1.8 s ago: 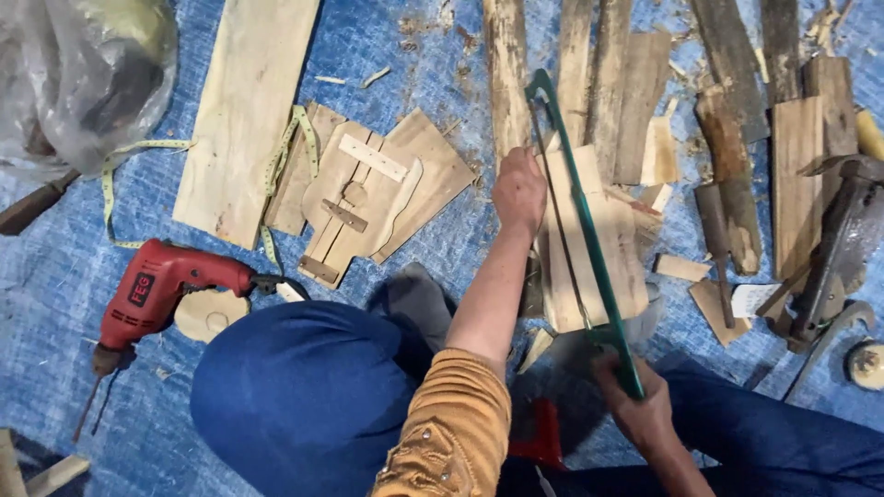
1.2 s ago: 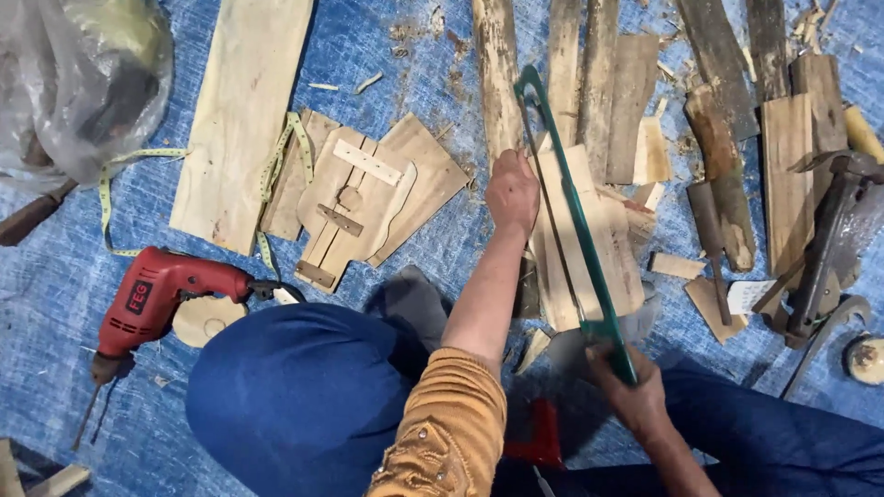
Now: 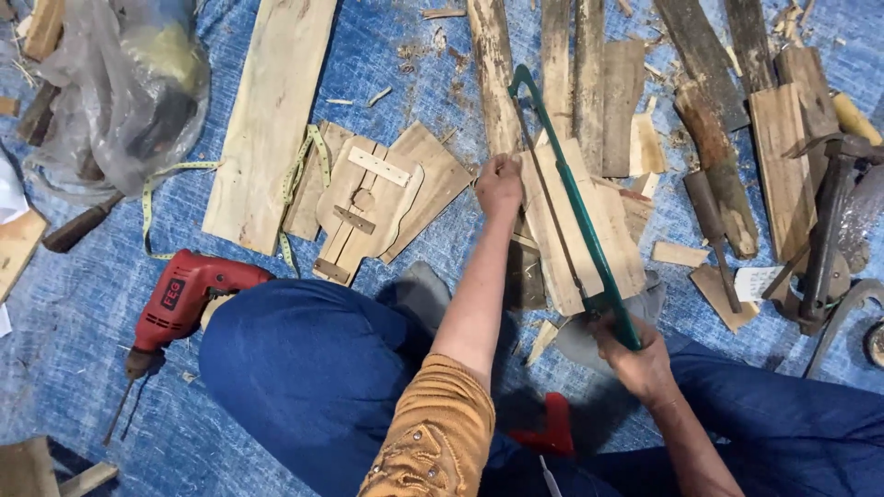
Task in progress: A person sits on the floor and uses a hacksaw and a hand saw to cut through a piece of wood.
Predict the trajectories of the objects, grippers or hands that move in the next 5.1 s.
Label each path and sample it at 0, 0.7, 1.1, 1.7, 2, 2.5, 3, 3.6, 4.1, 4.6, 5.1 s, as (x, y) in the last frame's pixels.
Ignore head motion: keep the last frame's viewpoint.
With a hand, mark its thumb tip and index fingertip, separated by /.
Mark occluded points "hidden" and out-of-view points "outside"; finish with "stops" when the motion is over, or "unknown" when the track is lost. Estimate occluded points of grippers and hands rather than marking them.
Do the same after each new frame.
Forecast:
green-framed hacksaw: (573, 207) (578, 202) (566, 201) (569, 205) (568, 203) (564, 199) (564, 200) (558, 206) (558, 211) (542, 171) (521, 106)
left hand: (512, 158)/(506, 159) (524, 164)/(519, 169) (750, 156)/(778, 163) (590, 171)/(615, 177) (539, 207)/(562, 213) (608, 272)/(655, 284) (705, 369)/(780, 395) (504, 164)/(489, 153) (502, 154)/(509, 169) stops
right hand: (590, 322)/(594, 336) (597, 327)/(597, 327) (584, 325)/(588, 321) (586, 328)/(589, 321) (582, 329)/(586, 321) (580, 326)/(582, 322) (580, 332)/(583, 324) (577, 333)/(576, 325) (581, 341)/(585, 344) (556, 280)/(571, 282) (543, 217)/(553, 228)

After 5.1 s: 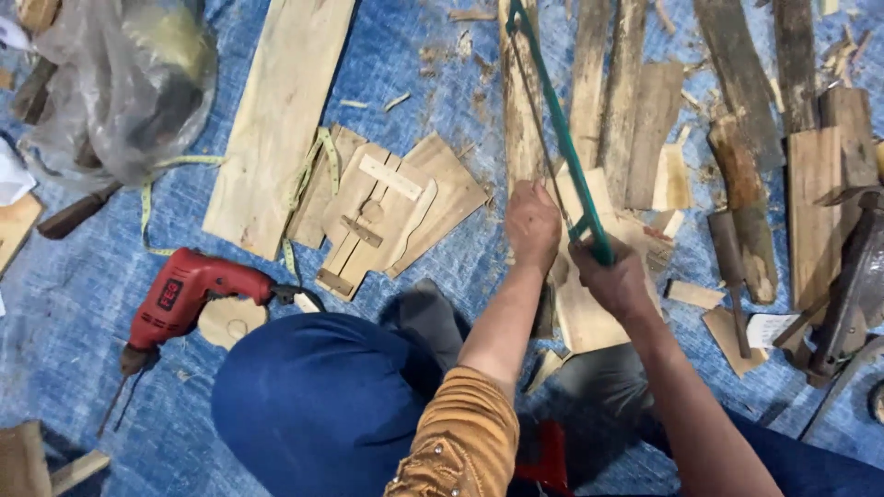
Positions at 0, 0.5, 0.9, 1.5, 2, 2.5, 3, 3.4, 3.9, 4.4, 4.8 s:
green-framed hacksaw: (559, 131) (580, 219) (584, 231) (556, 170) (589, 252) (594, 251) (582, 219) (566, 161) (575, 221) (602, 255) (580, 215)
right hand: (571, 250)/(580, 262) (601, 341)/(606, 355) (593, 369)/(604, 364) (569, 296)/(574, 298) (607, 395)/(607, 388) (612, 399)/(612, 400) (588, 350)/(601, 342) (569, 279)/(582, 295) (588, 346)/(597, 346) (619, 401)/(626, 395) (590, 346)/(604, 333)

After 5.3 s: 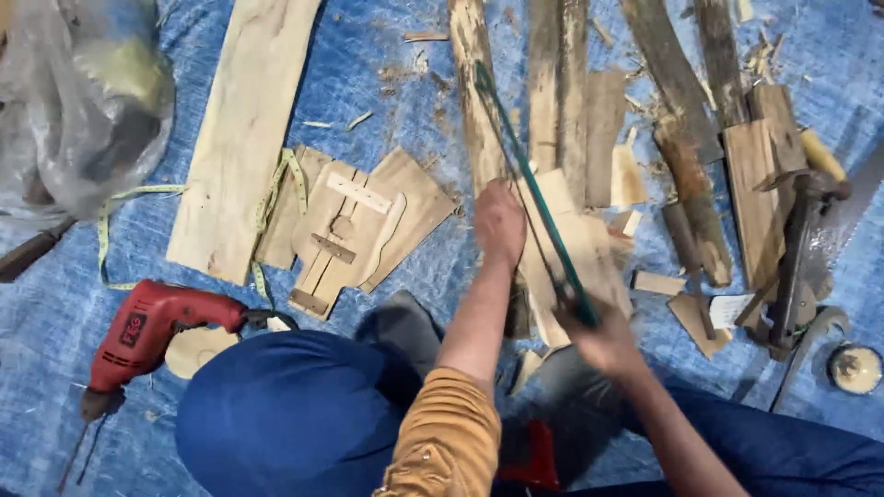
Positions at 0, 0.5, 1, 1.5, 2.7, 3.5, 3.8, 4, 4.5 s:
green-framed hacksaw: (535, 196) (543, 179) (597, 211) (637, 233) (703, 263) (789, 192) (737, 191) (720, 174) (714, 191)
hand saw with wooden handle: (836, 224) (836, 224) (836, 224) (836, 224) (836, 224) (836, 224) (836, 224) (836, 224) (876, 167)
pale notched wooden board: (566, 257) (567, 253) (552, 249) (544, 254) (539, 248) (524, 242) (528, 238) (527, 235) (521, 233)
left hand: (506, 184)/(504, 185) (508, 177)/(507, 176) (515, 198)/(506, 191) (502, 195)/(502, 193) (484, 189)/(503, 190) (493, 191)/(476, 187) (499, 188)/(480, 185) (499, 186)/(481, 184) (493, 181)/(476, 180)
right hand: (551, 310)/(563, 318) (554, 284)/(559, 292) (577, 279)/(582, 281) (582, 276)/(583, 287) (597, 323)/(602, 332) (658, 259)/(684, 258) (649, 260)/(658, 251) (617, 255)/(632, 239) (761, 254)/(769, 255)

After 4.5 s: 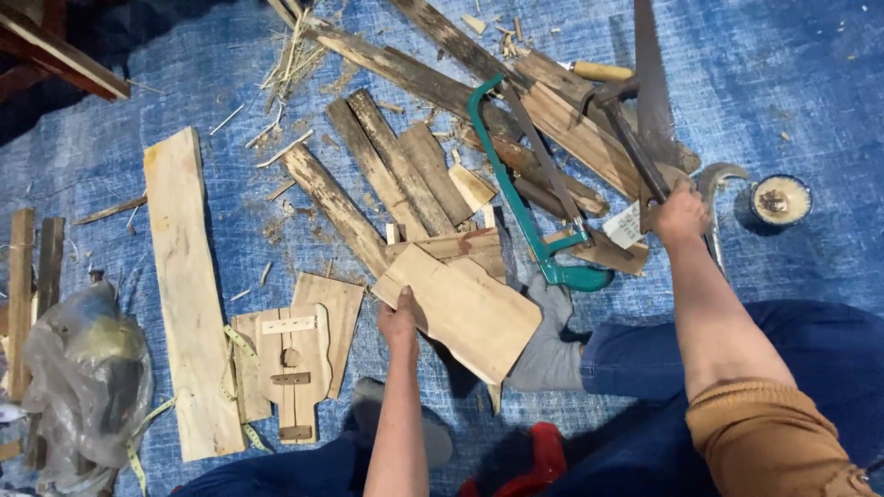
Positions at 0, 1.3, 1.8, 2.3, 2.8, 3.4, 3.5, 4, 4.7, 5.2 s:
hand saw with wooden handle: (653, 104) (673, 112) (666, 79) (552, 255) (419, 314) (422, 321) (427, 320) (434, 320) (433, 323) (418, 315)
pale notched wooden board: (459, 311) (463, 323) (460, 316) (468, 298) (499, 296) stops
left hand: (407, 289)/(400, 293) (410, 303)/(409, 309) (409, 296)/(407, 301) (414, 306)/(406, 302) (425, 279)/(415, 271) (422, 267)/(413, 258) stops
right hand: (667, 202)/(678, 197) (634, 216)/(653, 204) (632, 175)/(621, 169) (550, 314)/(566, 284) (566, 363)/(567, 363) (551, 370)/(556, 367) (556, 373)/(560, 365) (562, 383)/(568, 375) (559, 387)/(568, 382) (544, 379)/(550, 369)

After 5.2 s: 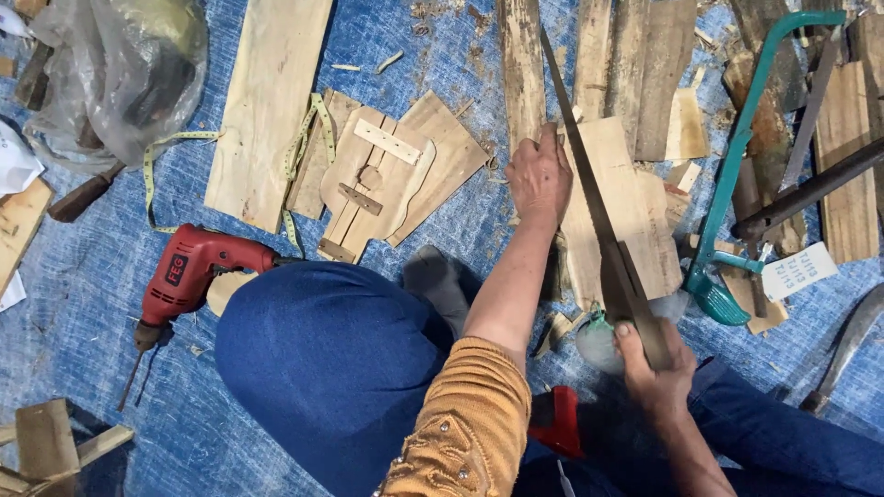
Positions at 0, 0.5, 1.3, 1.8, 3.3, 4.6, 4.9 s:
hand saw with wooden handle: (598, 211) (605, 188) (590, 193) (585, 176) (603, 209) (594, 194) (593, 191)
right hand: (622, 332)/(630, 326) (631, 303)/(637, 317) (617, 309)/(627, 321) (606, 289)/(617, 312) (635, 337)/(647, 340) (616, 310)/(629, 319) (615, 308)/(625, 318)

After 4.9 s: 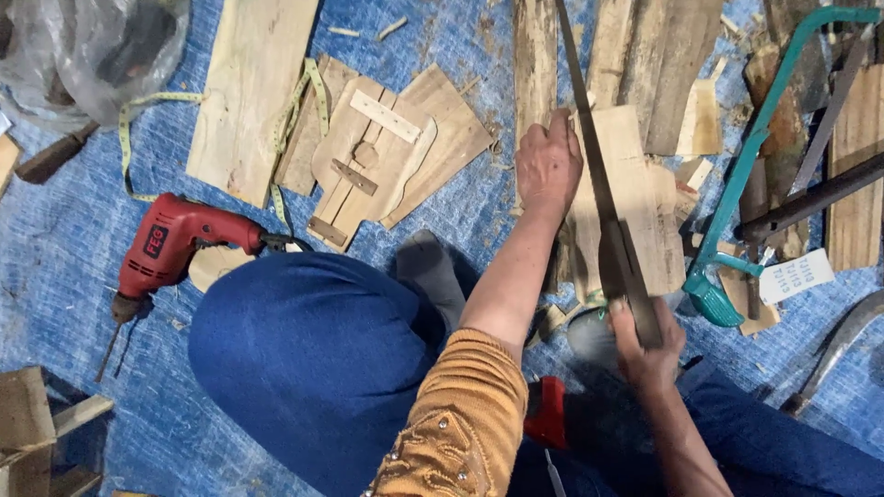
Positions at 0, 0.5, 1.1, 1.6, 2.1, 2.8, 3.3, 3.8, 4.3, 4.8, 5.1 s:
hand saw with wooden handle: (602, 179) (596, 159) (593, 151) (640, 189) (618, 232) (623, 220) (621, 219) (613, 225) (617, 226) (614, 224) (608, 203)
right hand: (615, 301)/(624, 311) (607, 270)/(614, 289) (604, 262)/(612, 283) (677, 332)/(674, 334) (644, 365)/(651, 370) (646, 352)/(652, 354) (646, 354)/(653, 360) (634, 358)/(648, 361) (639, 361)/(650, 369) (634, 357)/(646, 360) (629, 334)/(637, 339)

